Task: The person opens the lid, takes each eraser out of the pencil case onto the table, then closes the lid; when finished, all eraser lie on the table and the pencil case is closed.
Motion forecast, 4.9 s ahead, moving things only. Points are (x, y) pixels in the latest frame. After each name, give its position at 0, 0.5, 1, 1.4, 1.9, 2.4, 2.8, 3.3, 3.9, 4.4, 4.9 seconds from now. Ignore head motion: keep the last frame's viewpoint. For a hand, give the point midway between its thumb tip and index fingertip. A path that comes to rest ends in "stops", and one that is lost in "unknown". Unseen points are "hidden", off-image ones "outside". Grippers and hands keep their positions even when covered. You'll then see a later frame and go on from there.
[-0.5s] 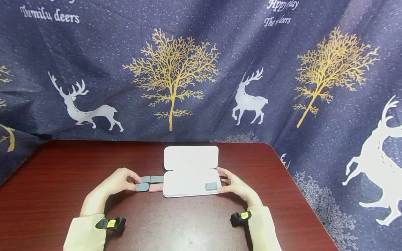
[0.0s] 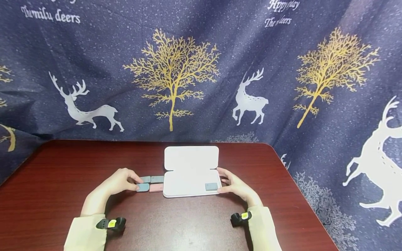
left hand: (139, 188) (138, 189) (139, 189) (142, 185) (162, 181) (185, 184) (205, 185) (213, 187) (214, 191) stops

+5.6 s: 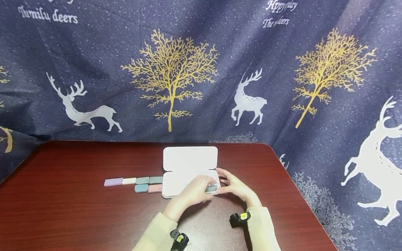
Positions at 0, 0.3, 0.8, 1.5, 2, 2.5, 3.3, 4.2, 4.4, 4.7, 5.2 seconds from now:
gray-green eraser: (211, 188) (211, 189) (211, 188) (212, 188) (212, 188) (212, 188) (203, 185) (167, 181) (161, 181) (156, 182) (143, 180)
left hand: (213, 191) (214, 191) (212, 189) (212, 190) (212, 190) (212, 188) (203, 185) (167, 180) (160, 181) (153, 181) (139, 180)

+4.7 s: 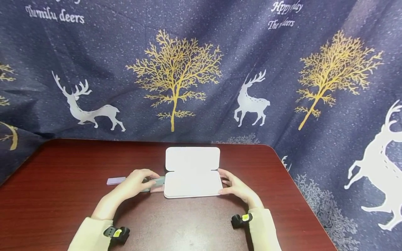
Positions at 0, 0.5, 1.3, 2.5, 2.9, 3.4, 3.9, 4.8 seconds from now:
gray-green eraser: (158, 181) (145, 180) (129, 187) stops
left hand: (156, 180) (142, 180) (128, 187) (129, 187) (129, 190) (129, 190) (129, 190) (137, 179)

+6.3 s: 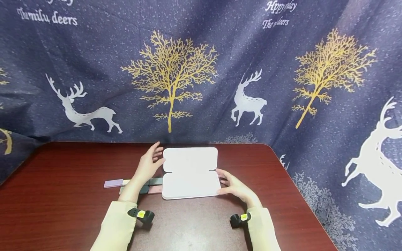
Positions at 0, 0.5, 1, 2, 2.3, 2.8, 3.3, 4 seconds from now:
white hinged pencil case: (190, 174) (190, 174) (190, 174) (191, 176) (191, 178) (192, 183) stops
left hand: (160, 151) (162, 153) (164, 154) (165, 159) (166, 163) (168, 172) (169, 176) (168, 176)

